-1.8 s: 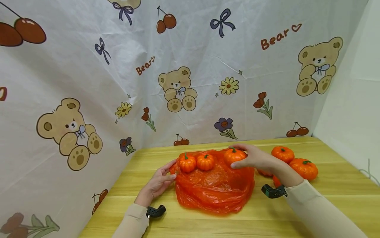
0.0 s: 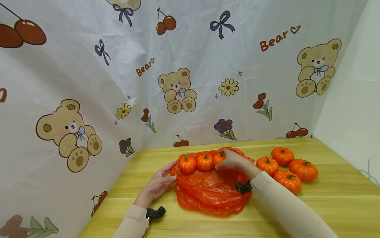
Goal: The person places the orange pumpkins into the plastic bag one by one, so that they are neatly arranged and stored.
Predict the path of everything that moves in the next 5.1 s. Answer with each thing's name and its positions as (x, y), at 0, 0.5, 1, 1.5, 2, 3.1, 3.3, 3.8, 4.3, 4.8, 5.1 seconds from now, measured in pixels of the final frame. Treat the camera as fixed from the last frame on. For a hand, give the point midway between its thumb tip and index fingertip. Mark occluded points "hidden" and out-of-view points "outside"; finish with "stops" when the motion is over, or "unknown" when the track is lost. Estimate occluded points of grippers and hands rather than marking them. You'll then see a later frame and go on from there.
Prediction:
right hand: (222, 160) (225, 161) (225, 160) (225, 160) (228, 162) (266, 149) (273, 148) (292, 150) (302, 156) (304, 165) (305, 168)

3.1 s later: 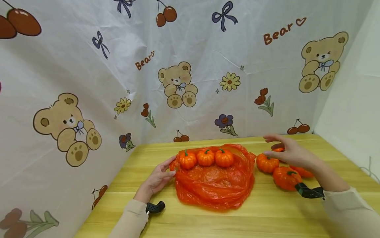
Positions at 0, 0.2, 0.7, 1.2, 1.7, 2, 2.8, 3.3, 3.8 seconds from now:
small orange pumpkin: (303, 171) (303, 171) (303, 171) (303, 171) (303, 166) (303, 166) (302, 158) (288, 148) (267, 144)
right hand: (267, 145) (274, 144) (293, 146) (303, 153) (305, 162) (306, 164) (303, 155) (289, 145) (269, 143)

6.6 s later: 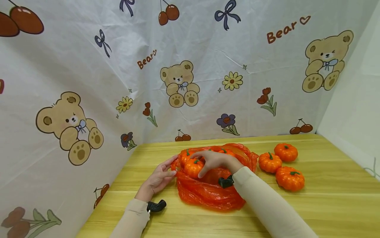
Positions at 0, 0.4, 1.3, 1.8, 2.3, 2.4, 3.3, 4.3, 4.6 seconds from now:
right hand: (196, 169) (194, 172) (196, 173) (205, 163) (215, 162) (218, 162) (245, 162) (278, 160) (287, 163)

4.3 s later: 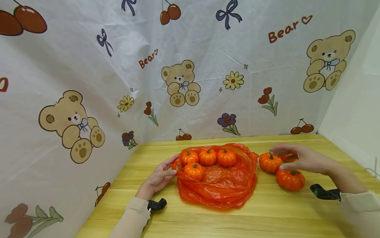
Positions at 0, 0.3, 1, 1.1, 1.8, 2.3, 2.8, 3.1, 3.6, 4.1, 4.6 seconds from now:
small orange pumpkin: (290, 179) (290, 179) (291, 179) (292, 180) (293, 179) (286, 173) (272, 165) (265, 161) (252, 157) (242, 155) (230, 157)
right hand: (278, 160) (287, 162) (295, 175) (295, 176) (297, 177) (290, 170) (275, 162) (268, 158) (254, 155) (243, 153) (233, 155)

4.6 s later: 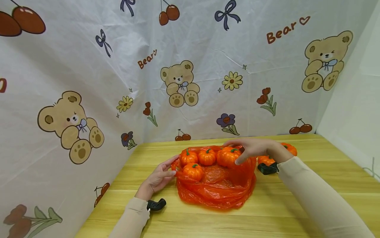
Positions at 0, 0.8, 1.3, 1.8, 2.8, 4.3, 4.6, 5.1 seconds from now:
small orange pumpkin: (229, 157) (214, 163) (212, 168) (213, 171) stops
right hand: (232, 155) (216, 162) (213, 166) (214, 170) (228, 161) (272, 154) (270, 158) (269, 162)

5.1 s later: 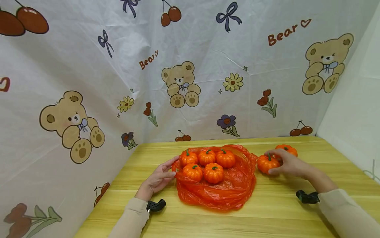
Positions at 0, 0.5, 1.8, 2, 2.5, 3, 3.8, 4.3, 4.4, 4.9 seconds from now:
small orange pumpkin: (268, 164) (268, 165) (269, 158) (270, 155) (265, 151) (252, 151) (236, 159) (234, 165) (234, 166) (234, 170)
right hand: (269, 164) (269, 165) (274, 158) (275, 155) (270, 151) (257, 151) (240, 159) (238, 166) (238, 166) (239, 170)

